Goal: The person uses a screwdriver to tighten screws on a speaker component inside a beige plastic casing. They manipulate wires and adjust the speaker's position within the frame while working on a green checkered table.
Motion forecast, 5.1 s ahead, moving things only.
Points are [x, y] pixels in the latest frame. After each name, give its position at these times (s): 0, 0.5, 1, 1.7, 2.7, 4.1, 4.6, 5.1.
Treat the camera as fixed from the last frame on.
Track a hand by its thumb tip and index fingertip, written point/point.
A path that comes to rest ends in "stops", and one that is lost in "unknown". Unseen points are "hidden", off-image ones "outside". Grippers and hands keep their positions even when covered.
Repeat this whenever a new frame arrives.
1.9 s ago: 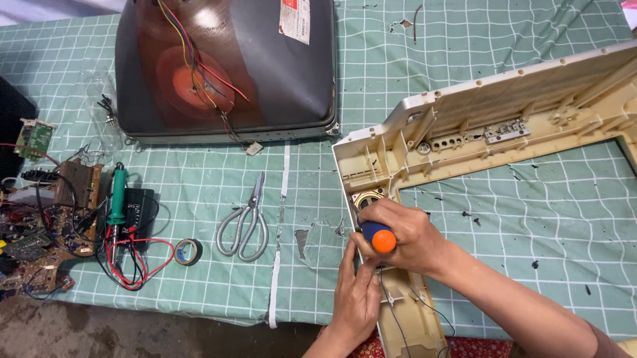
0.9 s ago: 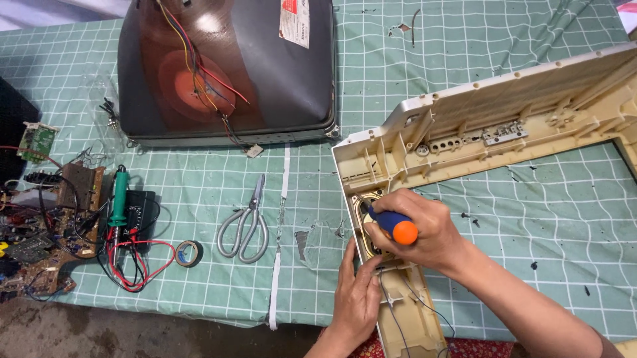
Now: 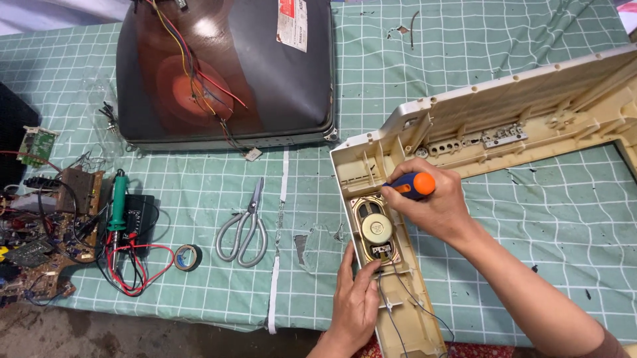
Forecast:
blue and orange screwdriver: [406, 186] [482, 219] [625, 281] outside outside [616, 271] [600, 235] [524, 187]
small black screw: [465, 219] [465, 219] [465, 219] hidden [456, 240] [448, 231] [429, 225] [390, 201]
left hand: [372, 284]/[379, 262] [371, 283]/[377, 260] [442, 253]/[449, 243] [462, 219]/[463, 213] [451, 238]/[452, 232] [439, 229]/[439, 221] [422, 227]/[426, 214] [389, 208]/[392, 198]
right hand: [385, 189]/[394, 182] [464, 219]/[476, 207] [625, 274]/outside outside outside [634, 284]/outside [602, 243]/[615, 221] [512, 192]/[522, 171]

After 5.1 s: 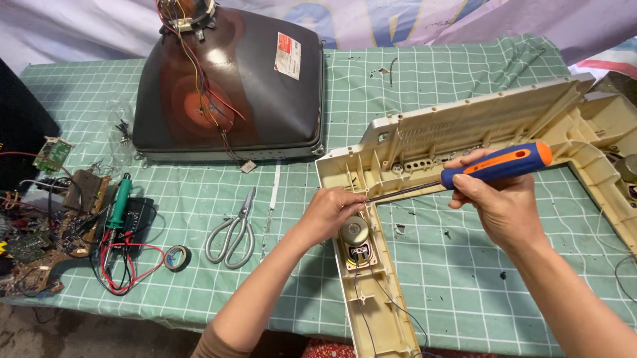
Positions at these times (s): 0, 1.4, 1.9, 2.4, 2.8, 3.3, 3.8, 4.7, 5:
blue and orange screwdriver: [466, 175] [395, 185] [388, 183] [385, 183] [380, 183] [378, 182] [376, 184] stops
left hand: [364, 208]/[368, 199] [338, 204]/[339, 201] [338, 202]/[340, 200] [339, 202]/[340, 199] [339, 203]/[341, 200] [340, 199]/[339, 196] stops
right hand: [457, 179]/[464, 163] [379, 193]/[384, 176] [372, 192]/[375, 176] [368, 193]/[371, 176] [365, 192]/[367, 175] [364, 190]/[365, 174] [364, 191]/[363, 176] [363, 195]/[363, 180] [364, 196]/[364, 182]

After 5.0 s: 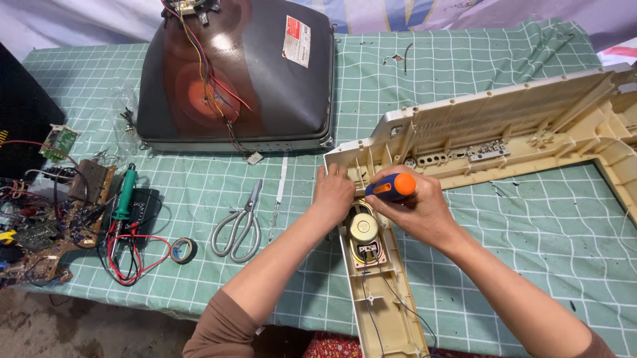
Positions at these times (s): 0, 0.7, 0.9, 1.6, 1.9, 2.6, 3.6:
blue and orange screwdriver: [385, 188] [389, 188] [389, 184] [377, 171] [372, 170] [371, 166] [364, 170]
left hand: [349, 192]/[347, 189] [351, 192]/[348, 191] [348, 192]/[346, 191] [363, 201]/[363, 192] [361, 195]/[365, 190] [360, 195]/[364, 187] [359, 198]/[360, 186]
right hand: [371, 195]/[371, 181] [373, 196]/[375, 181] [372, 194]/[376, 179] [362, 186]/[364, 169] [364, 173]/[369, 129] [367, 175]/[368, 146] [356, 176]/[372, 157]

